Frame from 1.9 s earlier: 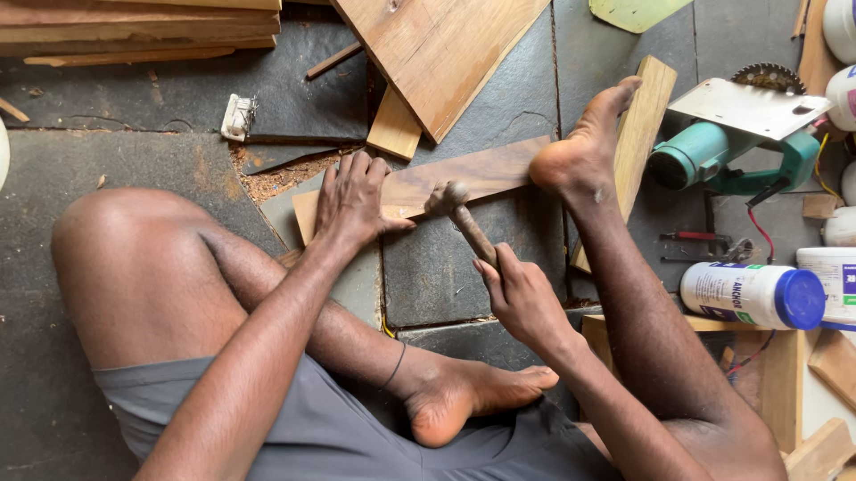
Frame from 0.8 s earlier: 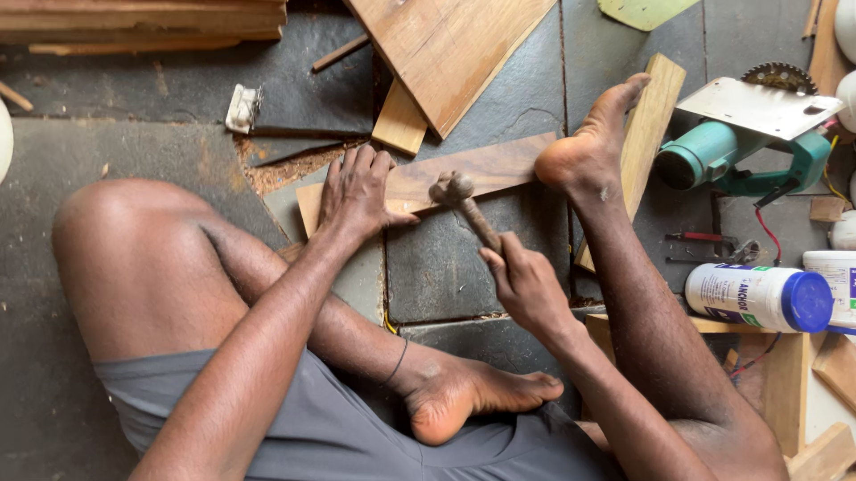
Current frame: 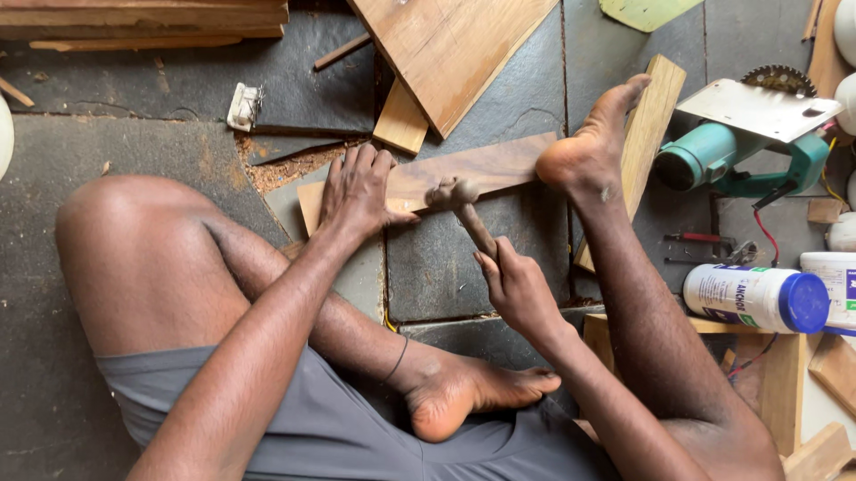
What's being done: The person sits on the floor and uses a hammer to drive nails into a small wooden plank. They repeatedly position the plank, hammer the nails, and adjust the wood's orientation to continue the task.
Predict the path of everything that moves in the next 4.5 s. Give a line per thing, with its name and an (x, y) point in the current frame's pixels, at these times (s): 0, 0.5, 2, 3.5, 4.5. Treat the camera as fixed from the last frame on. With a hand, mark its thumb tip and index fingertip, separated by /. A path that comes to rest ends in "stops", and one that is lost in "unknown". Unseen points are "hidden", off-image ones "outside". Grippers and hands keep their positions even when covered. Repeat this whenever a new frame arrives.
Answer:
hammer with wooden handle: (476, 228) (480, 227) (477, 220) (525, 249) (543, 243)
two-tone wooden plank: (425, 183) (427, 186) (423, 178) (429, 185) (441, 198)
left hand: (412, 226)/(388, 168) (411, 226)/(386, 168) (412, 220)/(387, 160) (409, 226)/(404, 163) (408, 235)/(416, 203)
right hand: (484, 252)/(494, 255) (485, 253)/(499, 256) (486, 252)/(494, 249) (531, 277)/(538, 268) (539, 272)/(541, 278)

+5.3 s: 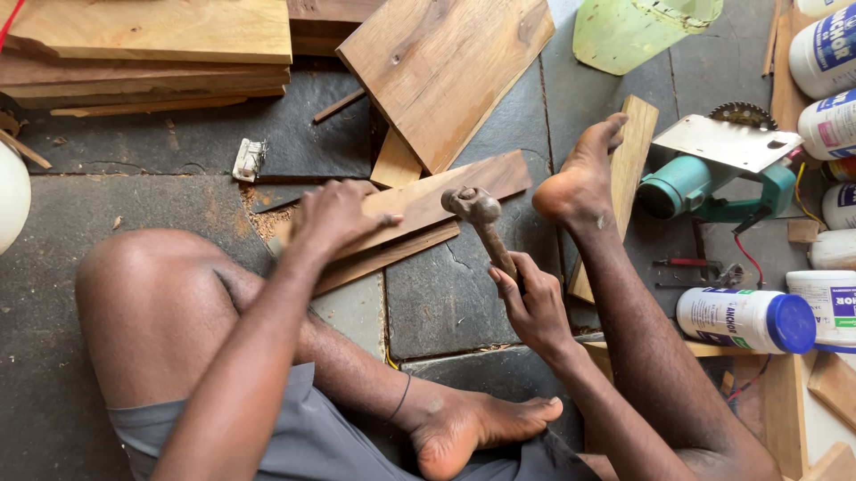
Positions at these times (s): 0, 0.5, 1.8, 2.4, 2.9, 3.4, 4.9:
hammer with wooden handle: (491, 240) (487, 232) (437, 211) (446, 200) (444, 199) (430, 213) (378, 213)
left hand: (394, 216)/(369, 198) (414, 225)/(382, 205) (396, 217)/(381, 202) (395, 212)/(373, 208) (400, 210)/(379, 203) (403, 206)/(383, 195) (308, 208)/(307, 201)
right hand: (493, 269)/(497, 260) (483, 255)/(484, 269) (444, 238)/(451, 242) (448, 236)/(450, 241) (444, 232)/(450, 238) (442, 237)/(452, 241) (392, 246)/(398, 246)

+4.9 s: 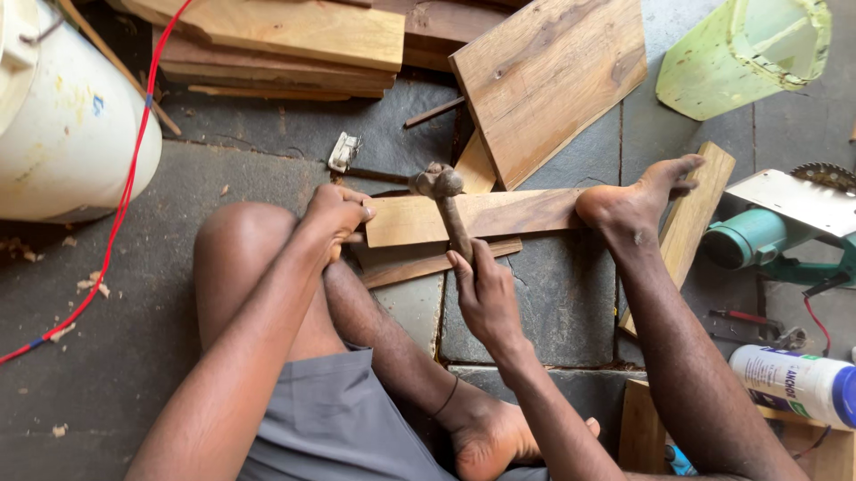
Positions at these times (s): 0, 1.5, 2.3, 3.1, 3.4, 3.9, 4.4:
hammer with wooden handle: (453, 223) (545, 266) (552, 364) (552, 364) (552, 364) (533, 365) (565, 414)
two-tone wooden plank: (475, 215) (487, 227) (545, 231) (595, 278) (610, 284) (620, 287) (618, 292)
pale yellow wooden plank: (683, 230) (683, 230) (691, 236) (620, 226) (632, 242) (669, 236) (669, 236)
left hand: (373, 211)/(372, 204) (421, 221)/(415, 217) (448, 228)/(448, 218) (536, 262)/(531, 256) (567, 282)/(547, 259) (558, 288)/(541, 268) (555, 276)/(545, 267)
right hand: (455, 257)/(458, 258) (538, 300)/(540, 315) (628, 252)/(680, 242) (545, 311)/(559, 314) (546, 327)/(571, 321) (535, 402)/(556, 369) (585, 480)/(581, 450)

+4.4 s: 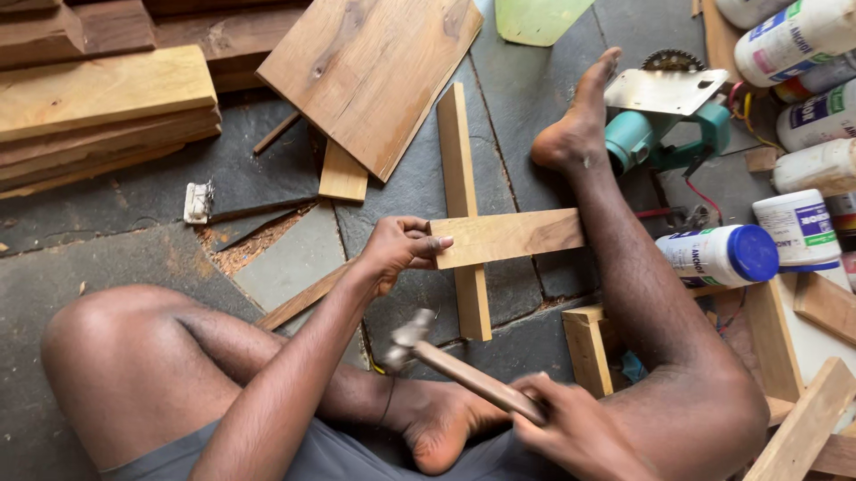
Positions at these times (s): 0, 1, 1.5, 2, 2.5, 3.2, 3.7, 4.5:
hammer with wooden handle: (468, 377) (493, 268) (486, 266) (497, 267) (495, 259) (517, 265) (575, 262) (542, 214)
two-tone wooden plank: (511, 235) (509, 226) (508, 226) (510, 228) (510, 225) (503, 226) (347, 237) (315, 234)
left hand: (446, 240)/(440, 233) (442, 230)/(442, 222) (444, 232)/(444, 223) (441, 228)/(441, 220) (443, 227)/(441, 218) (443, 227)/(441, 220) (219, 219)/(221, 210) (191, 221)/(177, 201)
right hand: (524, 424)/(520, 395) (485, 319)/(486, 324) (478, 314)/(481, 319) (487, 316)/(491, 321) (484, 311)/(489, 318) (497, 312)/(492, 314) (541, 305)/(533, 306) (487, 252)/(496, 210)

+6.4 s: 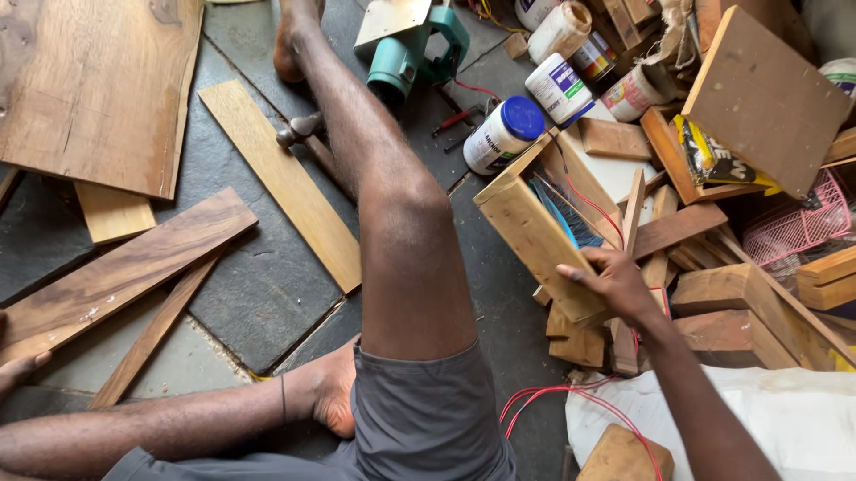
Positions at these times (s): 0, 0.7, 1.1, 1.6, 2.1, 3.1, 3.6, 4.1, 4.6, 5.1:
hammer with wooden handle: (322, 156) (322, 156) (322, 156) (322, 156) (322, 156) (322, 156) (322, 156) (322, 156) (322, 156) (304, 174)
two-tone wooden plank: hidden (108, 303) (59, 336) (9, 345) (12, 349) outside stops
open wooden box: (562, 227) (540, 235) (528, 211) stops
right hand: (564, 271)/(566, 266) (532, 290)/(534, 281) (502, 282)/(505, 274) (369, 237)/(363, 215) (234, 258)/(206, 232) (288, 234)/(288, 214) (291, 236)/(291, 218) (293, 246)/(299, 190) (275, 222)/(291, 170) (332, 199)/(331, 187)

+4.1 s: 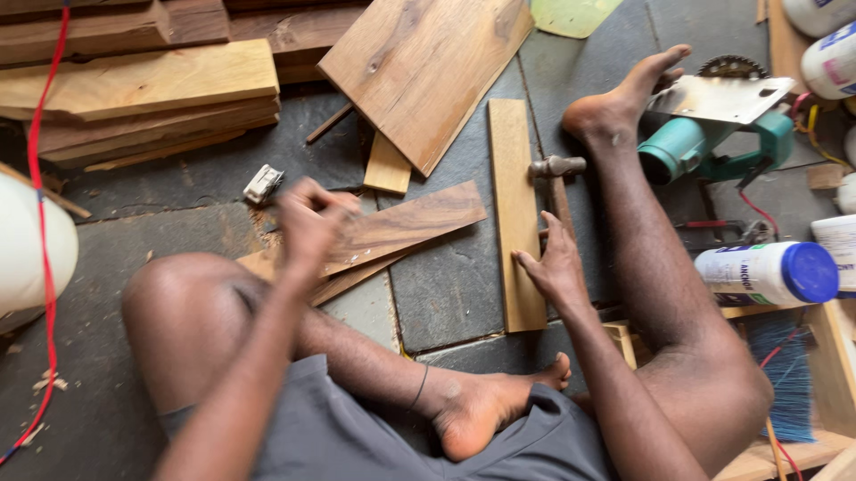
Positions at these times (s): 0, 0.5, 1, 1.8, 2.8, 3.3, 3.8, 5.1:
hammer with wooden handle: (560, 203) (560, 203) (580, 212) (505, 266) (516, 256) (541, 240) (564, 232) (505, 259)
left hand: (346, 206)/(336, 209) (423, 227)/(423, 223) (424, 237)/(423, 230) stops
right hand: (514, 256)/(549, 214) (517, 229)/(560, 196) (577, 241)/(580, 229) (498, 285)/(508, 287) (509, 281)/(511, 274) (532, 264)/(525, 262) (548, 252)/(539, 253) (501, 282)/(502, 274)

